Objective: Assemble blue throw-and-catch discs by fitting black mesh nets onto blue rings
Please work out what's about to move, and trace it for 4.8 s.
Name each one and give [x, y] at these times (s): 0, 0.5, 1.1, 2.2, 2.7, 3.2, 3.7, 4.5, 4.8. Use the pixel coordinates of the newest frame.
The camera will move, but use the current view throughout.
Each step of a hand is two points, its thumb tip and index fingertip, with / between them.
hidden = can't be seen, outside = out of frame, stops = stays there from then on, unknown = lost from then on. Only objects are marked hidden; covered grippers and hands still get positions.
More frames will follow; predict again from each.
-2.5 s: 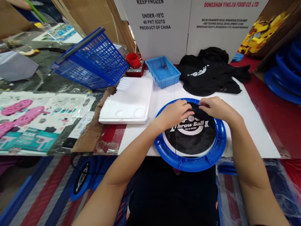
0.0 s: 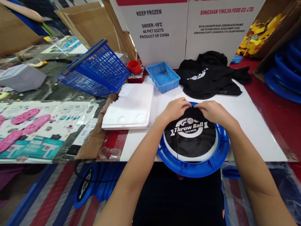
blue plastic ring: [192, 139] [191, 139] [194, 142] [188, 140] [187, 136] [188, 135] [188, 135] [189, 136] [190, 138]
black mesh net with Throw Ball logo: [190, 132] [189, 132] [191, 132] [184, 133] [184, 133] [184, 133] [184, 132] [185, 132] [186, 134]
left hand: [188, 106]/[192, 108] [188, 106]/[191, 107] [195, 151]/[198, 137] [187, 153]/[191, 152] [187, 163]/[190, 165] [185, 161]/[190, 164] [186, 162]/[189, 165] [184, 161]/[189, 162] [186, 163]/[190, 160]
right hand: [201, 108]/[193, 108] [201, 108]/[192, 106] [200, 109]/[193, 107] [199, 151]/[197, 153] [200, 161]/[193, 164] [200, 161]/[193, 164] [200, 161]/[192, 163] [198, 160]/[194, 163] [202, 164]/[195, 164]

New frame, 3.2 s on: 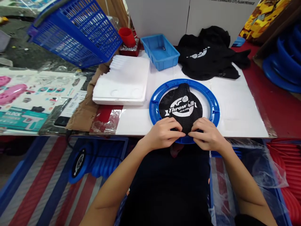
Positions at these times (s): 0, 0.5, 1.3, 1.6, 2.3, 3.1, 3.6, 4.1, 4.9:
blue plastic ring: [184, 111] [184, 111] [185, 112] [186, 113] [178, 124] stops
black mesh net with Throw Ball logo: [181, 109] [181, 108] [182, 108] [183, 109] [177, 116] stops
left hand: [180, 134]/[185, 136] [181, 134]/[184, 137] [179, 134]/[184, 135] [181, 136]/[185, 133] [182, 96]/[183, 99] [178, 97]/[178, 97] [180, 94]/[180, 95] [178, 90]/[178, 92] [176, 90]/[177, 91]
right hand: [195, 134]/[188, 137] [194, 134]/[187, 136] [192, 134]/[188, 136] [195, 137]/[189, 137] [191, 107]/[188, 103] [185, 97]/[181, 94] [184, 91]/[185, 92] [182, 90]/[183, 91] [180, 88]/[182, 91]

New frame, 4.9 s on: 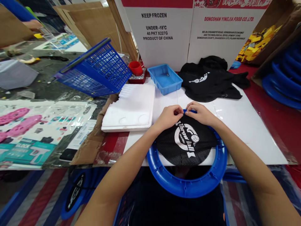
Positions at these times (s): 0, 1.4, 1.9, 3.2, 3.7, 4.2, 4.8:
blue plastic ring: [187, 153] [197, 131] [193, 136] [194, 163] [194, 163] [195, 164] [194, 161]
black mesh net with Throw Ball logo: [185, 140] [193, 127] [189, 131] [192, 156] [193, 155] [193, 156] [193, 153]
left hand: [182, 115]/[184, 116] [176, 113]/[174, 105] [181, 110]/[182, 102] [193, 123]/[192, 124] [193, 124]/[191, 125] [161, 108]/[165, 105] [187, 121]/[189, 117]
right hand: [186, 113]/[188, 115] [213, 104]/[216, 103] [203, 121]/[204, 120] [197, 119]/[201, 123] [197, 119]/[198, 124] [197, 119]/[197, 123] [206, 126]/[203, 122]

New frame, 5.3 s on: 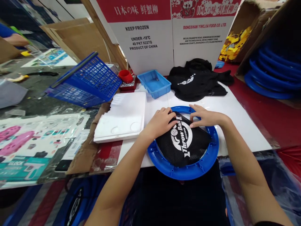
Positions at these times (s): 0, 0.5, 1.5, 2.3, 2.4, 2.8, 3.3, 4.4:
blue plastic ring: [183, 143] [186, 139] [189, 148] [189, 148] [188, 149] [189, 149] [188, 148] [188, 146]
black mesh net with Throw Ball logo: [182, 139] [184, 138] [186, 145] [187, 145] [186, 146] [186, 146] [187, 146] [186, 143]
left hand: [178, 121]/[176, 119] [178, 123]/[177, 120] [174, 120]/[174, 120] [173, 120]/[175, 124] [173, 121]/[175, 124] [173, 120]/[175, 124] [172, 120]/[175, 124] [170, 119]/[174, 122]
right hand: [191, 128]/[193, 124] [189, 121]/[187, 123] [188, 123]/[189, 121] [188, 121]/[189, 121] [188, 122]/[188, 122] [185, 116]/[183, 115] [182, 114]/[180, 115] [178, 114]/[178, 116]

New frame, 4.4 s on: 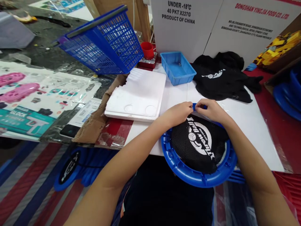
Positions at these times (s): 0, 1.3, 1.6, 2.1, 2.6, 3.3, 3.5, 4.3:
blue plastic ring: [199, 145] [199, 145] [198, 144] [198, 143] [198, 142] [228, 159] [228, 158] [218, 151]
black mesh net with Throw Ball logo: [198, 141] [198, 141] [198, 141] [198, 141] [198, 140] [230, 158] [229, 157] [220, 150]
left hand: [187, 112]/[189, 116] [189, 112]/[189, 116] [190, 112]/[190, 117] [190, 112]/[191, 117] [190, 113]/[191, 116] [212, 143]/[207, 140] stops
right hand: [197, 109]/[196, 111] [198, 107]/[198, 109] [208, 101]/[208, 102] [216, 103]/[216, 99] [206, 214]/[204, 210] outside outside/[186, 218] [232, 196]/[229, 188]

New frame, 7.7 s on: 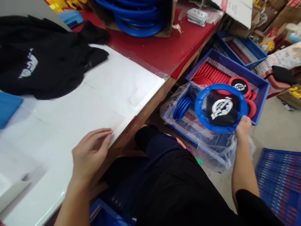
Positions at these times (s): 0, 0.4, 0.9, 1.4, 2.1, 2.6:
blue plastic ring: [222, 109] [187, 116] [183, 118] [157, 129] [101, 136] [101, 138]
black mesh net with Throw Ball logo: [222, 109] [186, 116] [182, 118] [163, 125] [98, 132] [99, 134]
left hand: [111, 136]/[113, 134] [110, 137]/[112, 134] [109, 139]/[112, 135] [187, 162]/[187, 159] [74, 119]/[73, 114] [74, 127]/[61, 124]
right hand: [246, 114]/[240, 119] [211, 110]/[209, 113] [208, 110]/[206, 113] [188, 110]/[185, 110] [112, 107]/[116, 108] [76, 117]/[78, 116]

